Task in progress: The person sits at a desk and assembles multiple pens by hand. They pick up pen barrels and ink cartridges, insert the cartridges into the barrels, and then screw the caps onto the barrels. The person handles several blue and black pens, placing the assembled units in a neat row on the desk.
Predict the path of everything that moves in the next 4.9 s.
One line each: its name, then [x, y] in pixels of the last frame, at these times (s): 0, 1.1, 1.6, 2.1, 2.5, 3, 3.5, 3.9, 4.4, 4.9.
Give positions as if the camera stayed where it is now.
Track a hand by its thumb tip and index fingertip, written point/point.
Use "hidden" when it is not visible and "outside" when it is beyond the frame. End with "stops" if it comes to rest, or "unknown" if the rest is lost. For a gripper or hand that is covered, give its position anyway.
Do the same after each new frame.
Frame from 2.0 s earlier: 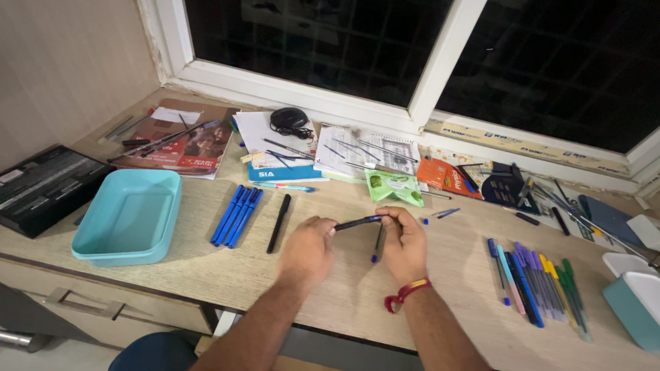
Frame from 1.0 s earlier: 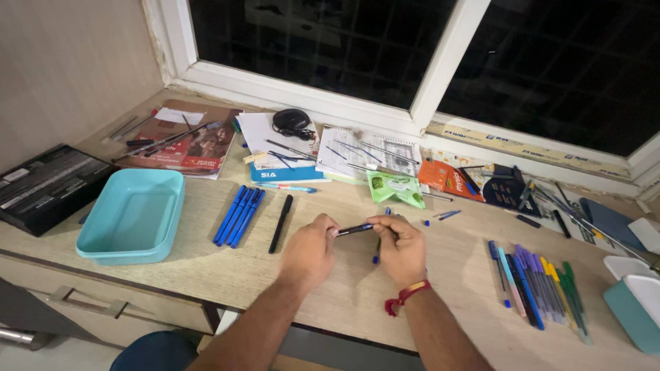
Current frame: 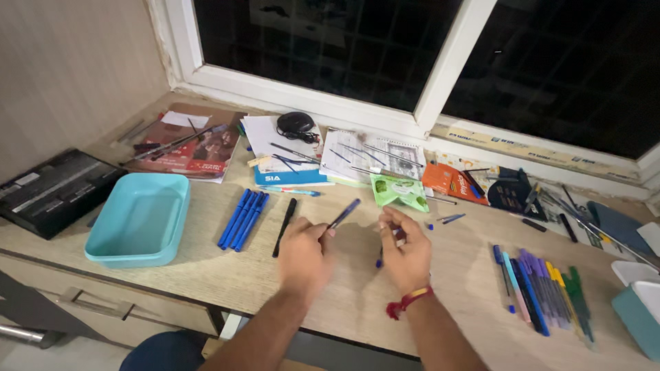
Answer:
black pen: [338, 220] [296, 206] [294, 205] [298, 205] [298, 224] stops
thin ink refill: [193, 126] [193, 126] [193, 126] [193, 126] [193, 126] [193, 126] [193, 126] [208, 137] [227, 151] [245, 164]
left hand: [330, 232]/[330, 231] [291, 243]/[275, 202] [289, 244]/[279, 204] [290, 242]/[282, 207] [272, 212]/[273, 190] [211, 153]/[210, 144] [205, 158]/[185, 135] [204, 151]/[197, 135] [224, 151]/[220, 149] [222, 149]/[222, 145]
right hand: [382, 225]/[384, 209] [287, 210]/[300, 195] [286, 207]/[295, 201] [295, 210]/[304, 191] [299, 208]/[305, 196] [251, 149]/[253, 150] [195, 139]/[202, 136] [213, 155]/[230, 149] [243, 176]/[251, 182] [239, 136]/[248, 135]

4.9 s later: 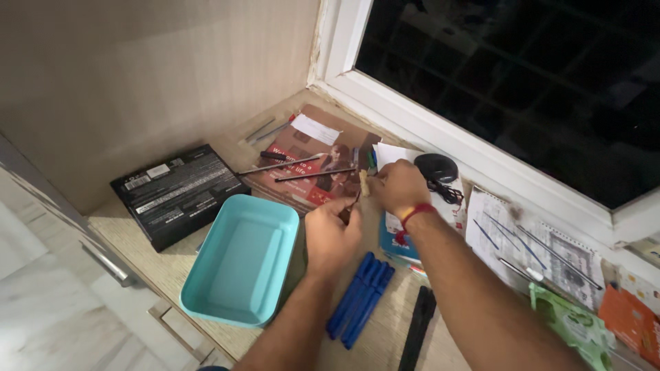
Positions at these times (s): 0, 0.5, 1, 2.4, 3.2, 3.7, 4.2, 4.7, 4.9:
thin ink refill: [355, 201] [357, 202] [360, 201] [389, 244] outside outside outside stops
small pen cap with blue clip: [370, 160] [371, 159] [371, 158] [480, 307] [502, 347] outside stops
left hand: [357, 206]/[357, 198] [360, 208]/[359, 206] [362, 210]/[362, 206] [377, 233]/[376, 227] outside outside outside outside outside
right hand: [369, 180]/[378, 178] [371, 182]/[370, 171] [369, 187]/[372, 169] [487, 320]/[492, 314] outside outside outside outside outside

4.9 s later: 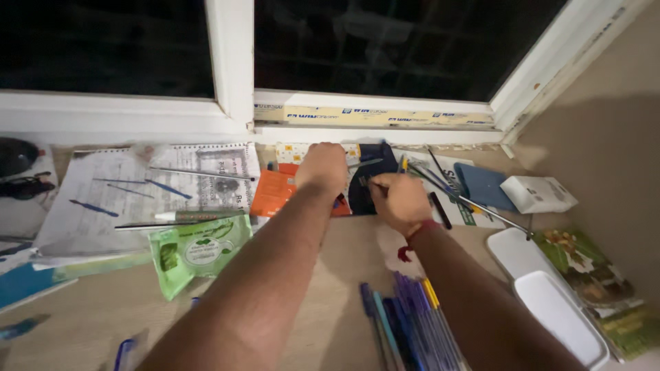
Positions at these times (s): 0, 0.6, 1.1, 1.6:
blue-tipped pen part: hidden [340, 155] [205, 231] outside
left hand: [334, 164]/[338, 162] [318, 173]/[321, 167] [179, 289]/[179, 280] outside
right hand: [374, 188]/[371, 183] [355, 196]/[357, 190] [212, 268]/[200, 236] outside

